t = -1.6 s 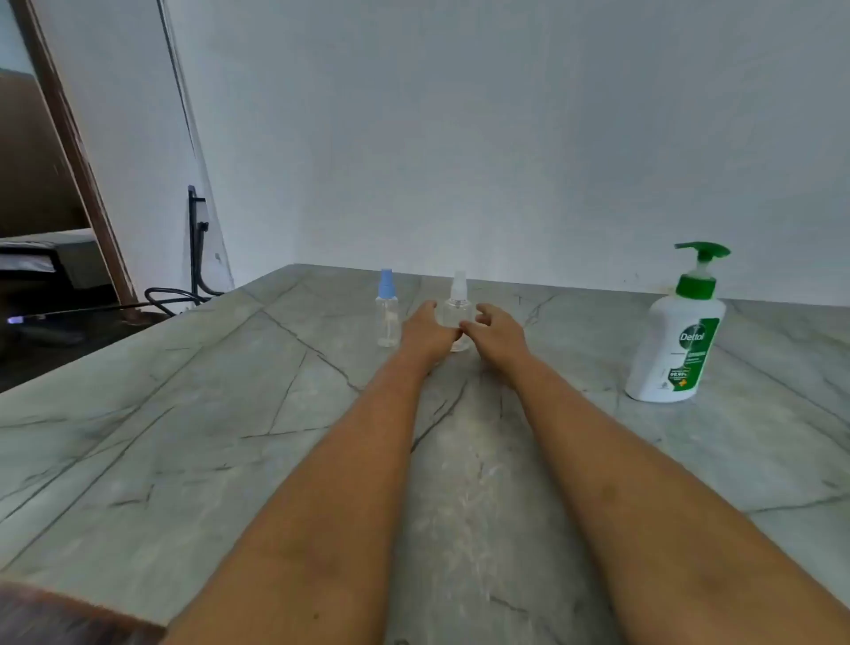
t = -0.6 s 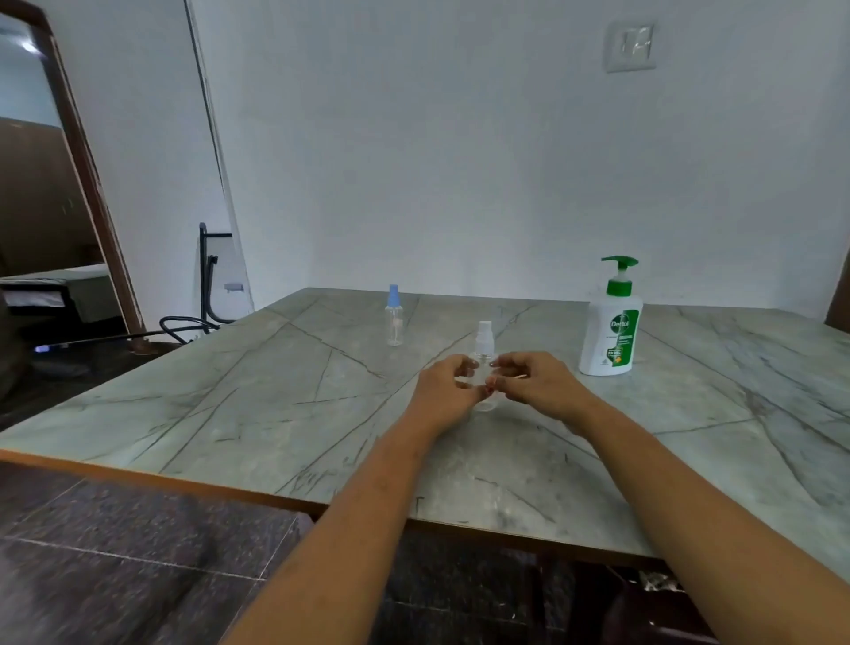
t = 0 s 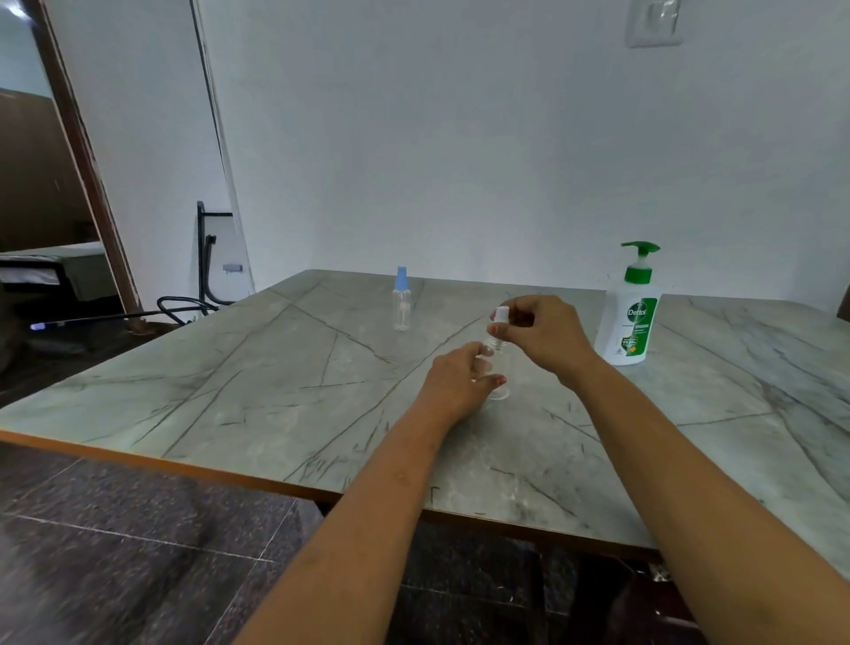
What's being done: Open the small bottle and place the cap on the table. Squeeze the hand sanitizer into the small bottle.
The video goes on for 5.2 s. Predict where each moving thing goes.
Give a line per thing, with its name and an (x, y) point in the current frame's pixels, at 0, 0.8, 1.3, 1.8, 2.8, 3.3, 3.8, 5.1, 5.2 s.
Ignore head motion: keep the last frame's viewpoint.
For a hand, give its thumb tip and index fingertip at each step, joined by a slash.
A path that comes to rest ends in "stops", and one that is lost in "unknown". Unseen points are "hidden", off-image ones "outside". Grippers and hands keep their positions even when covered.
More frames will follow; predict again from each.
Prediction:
small clear plastic bottle: (494, 372) (495, 371) (494, 372) (496, 370) (491, 367) (485, 361) (486, 361) (493, 351) (494, 351)
white spray cap with tube: (499, 326) (500, 324) (501, 322) (502, 318) (554, 261) (551, 353) (549, 370) (545, 356) (547, 356)
left hand: (504, 372)/(490, 349) (503, 375)/(491, 351) (502, 375)/(490, 352) (502, 375)/(488, 349) (497, 376)/(483, 351) (493, 371)/(478, 346) (493, 369)/(475, 341) (499, 359)/(486, 337) (499, 359)/(486, 336)
right hand: (489, 324)/(493, 311) (498, 343)/(482, 307) (495, 331)/(487, 307) (493, 321)/(486, 310) (558, 252)/(549, 236) (552, 351)/(562, 353) (552, 362)/(560, 364) (527, 360)/(527, 340) (526, 362)/(529, 341)

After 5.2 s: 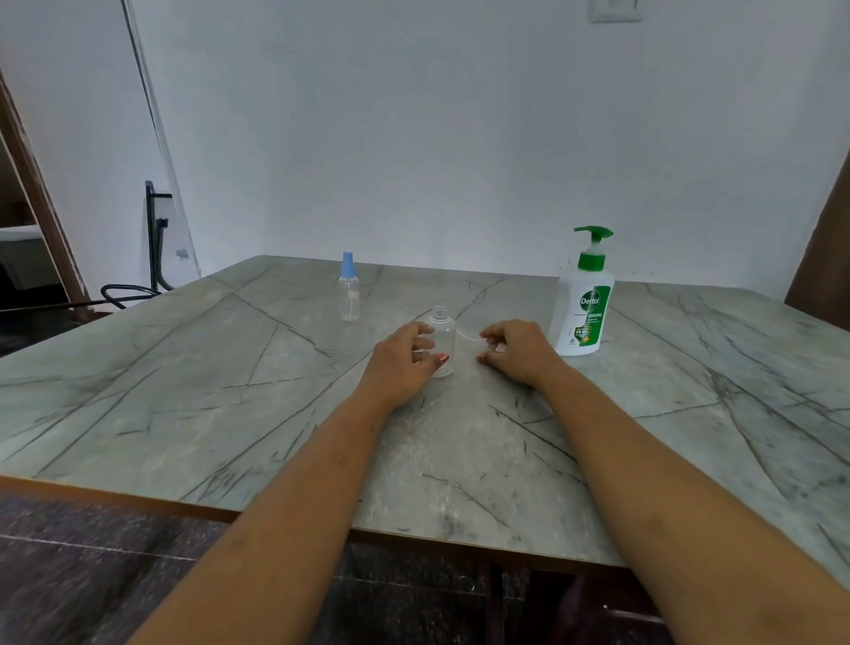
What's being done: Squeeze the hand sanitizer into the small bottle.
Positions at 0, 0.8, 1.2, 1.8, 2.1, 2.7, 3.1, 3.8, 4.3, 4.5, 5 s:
small clear plastic bottle: (441, 343) (440, 343) (441, 344) (443, 345) (443, 345) (443, 345) (446, 342) (475, 339) (470, 334) (466, 337) (456, 347)
white spray cap with tube: (498, 347) (510, 347) (512, 346) (518, 344) (518, 345) (508, 354) (523, 350) (549, 349) stops
left hand: (446, 351)/(434, 327) (445, 351)/(431, 325) (447, 352)/(433, 326) (449, 353)/(435, 328) (449, 353)/(435, 328) (449, 355)/(435, 327) (454, 352)/(437, 326) (483, 344)/(464, 322) (475, 342)/(459, 319) (472, 344)/(455, 320) (463, 356)/(444, 328)
right hand: (478, 354)/(482, 331) (495, 356)/(511, 329) (499, 355)/(515, 329) (508, 350)/(518, 330) (518, 344)/(520, 336) (493, 358)/(509, 333) (511, 354)/(524, 332) (560, 288)/(610, 260) (549, 315)/(605, 264) (550, 307)/(609, 258) (552, 317)/(617, 255)

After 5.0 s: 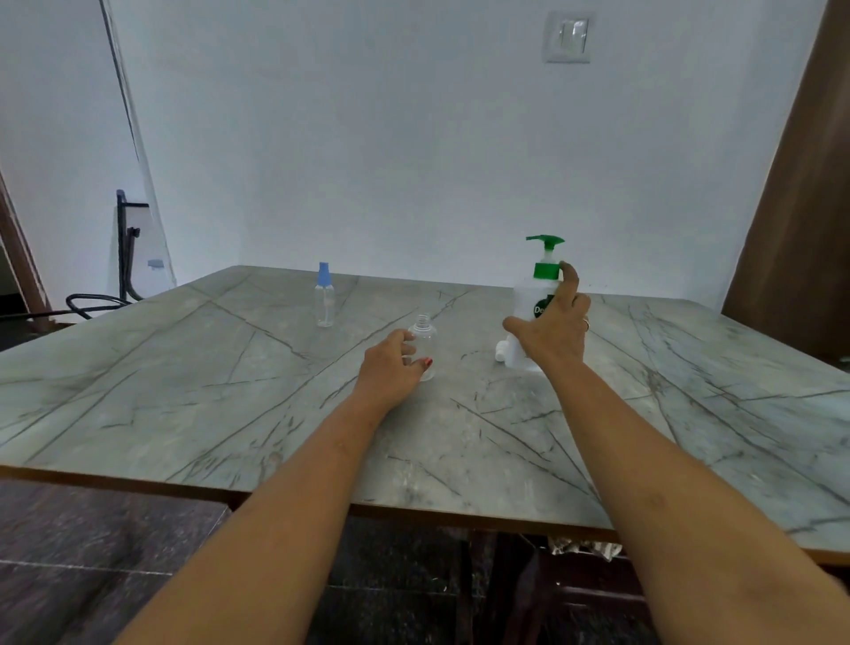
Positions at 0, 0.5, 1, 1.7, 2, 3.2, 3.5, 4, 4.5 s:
small clear plastic bottle: (422, 348) (424, 345) (406, 337) (396, 336) (295, 334) (302, 331) (258, 329) (258, 329) (293, 334)
white spray cap with tube: (502, 351) (502, 351) (502, 351) (417, 332) (385, 325) (368, 327) (356, 315) (281, 334) (337, 324)
white Dettol bottle with green pump: (537, 317) (557, 320) (527, 309) stops
left hand: (428, 356)/(412, 331) (431, 353)/(415, 330) (412, 344)/(397, 324) (403, 342)/(385, 323) (303, 340)/(289, 326) (310, 333)/(294, 320) (265, 332)/(254, 318) (264, 336)/(250, 320) (299, 338)/(284, 322)
right hand: (508, 321)/(563, 267) (526, 323)/(580, 279) (515, 296)/(567, 275) (489, 342)/(499, 335) (387, 334)/(395, 320) (363, 337)/(366, 327) (374, 320)/(362, 324) (297, 333)/(287, 331) (359, 306)/(359, 297)

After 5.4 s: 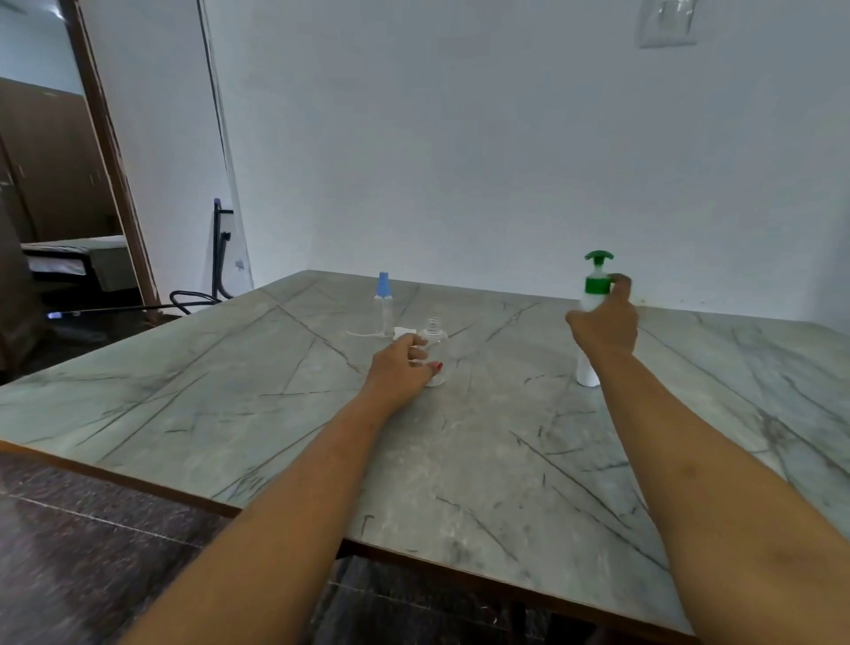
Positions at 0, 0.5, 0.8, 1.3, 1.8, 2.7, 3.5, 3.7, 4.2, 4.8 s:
small clear plastic bottle: (433, 355) (435, 373) (439, 381) (440, 379) (442, 379) (438, 376) (427, 369) stops
white Dettol bottle with green pump: (594, 330) (493, 347) (492, 348) (527, 365) (509, 376) (523, 395) (490, 377) (491, 375) stops
left hand: (441, 360)/(426, 343) (442, 382)/(428, 361) (446, 385)/(432, 362) (447, 384)/(433, 363) (450, 384)/(436, 361) (446, 380)/(431, 358) (437, 372)/(416, 351) stops
right hand: (571, 316)/(606, 281) (490, 354)/(474, 276) (483, 339)/(474, 258) (501, 335)/(539, 254) (468, 359)/(477, 269) (471, 380)/(471, 339) (456, 373)/(438, 289) (453, 374)/(436, 293) (455, 377)/(437, 296) (452, 374)/(438, 306)

